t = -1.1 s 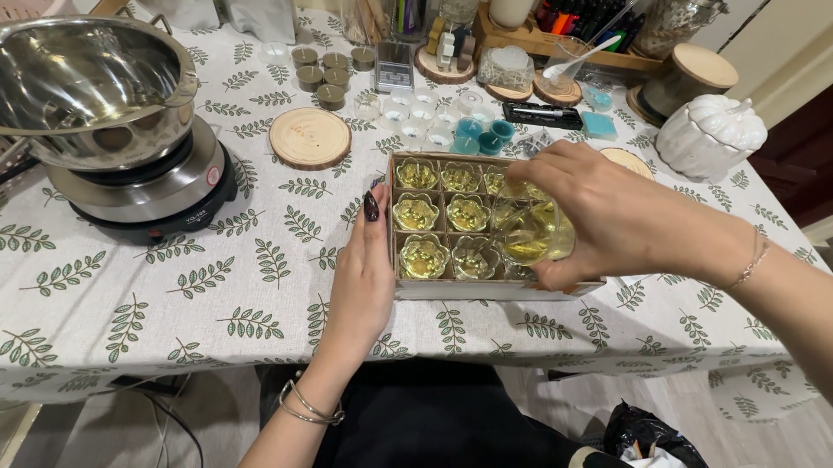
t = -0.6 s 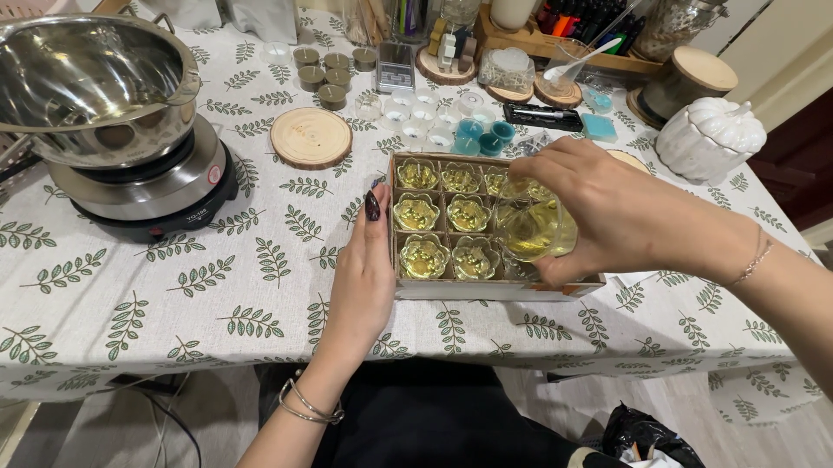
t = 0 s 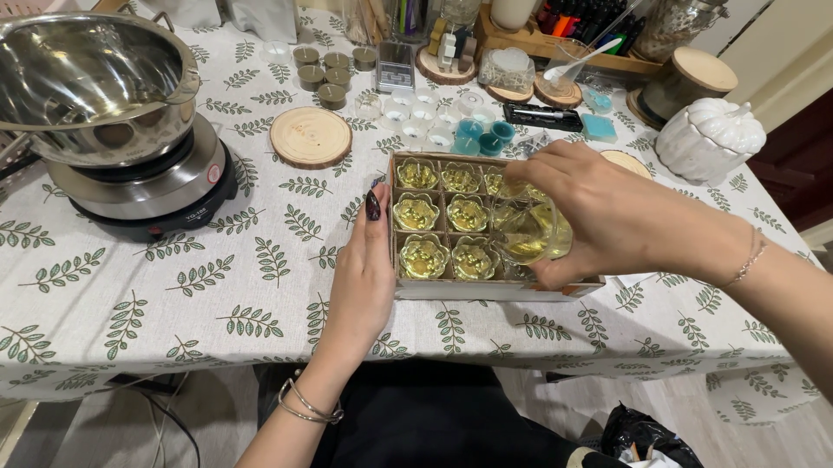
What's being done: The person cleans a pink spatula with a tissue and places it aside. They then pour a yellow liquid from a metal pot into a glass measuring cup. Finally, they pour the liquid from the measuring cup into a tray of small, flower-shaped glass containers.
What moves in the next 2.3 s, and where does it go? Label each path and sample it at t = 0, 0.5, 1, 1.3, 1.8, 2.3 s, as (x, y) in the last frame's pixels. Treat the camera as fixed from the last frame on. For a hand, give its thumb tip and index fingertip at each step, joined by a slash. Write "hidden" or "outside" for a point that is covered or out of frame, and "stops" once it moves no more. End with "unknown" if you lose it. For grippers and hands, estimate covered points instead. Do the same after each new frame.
glass measuring cup: (531, 227) (533, 232) (546, 213) (584, 209) (591, 246) (575, 248)
right hand: (538, 265)/(508, 165) (544, 268)/(507, 177) (553, 253)/(522, 166) (596, 256)/(569, 159) (601, 285)/(571, 192) (590, 287)/(562, 194)

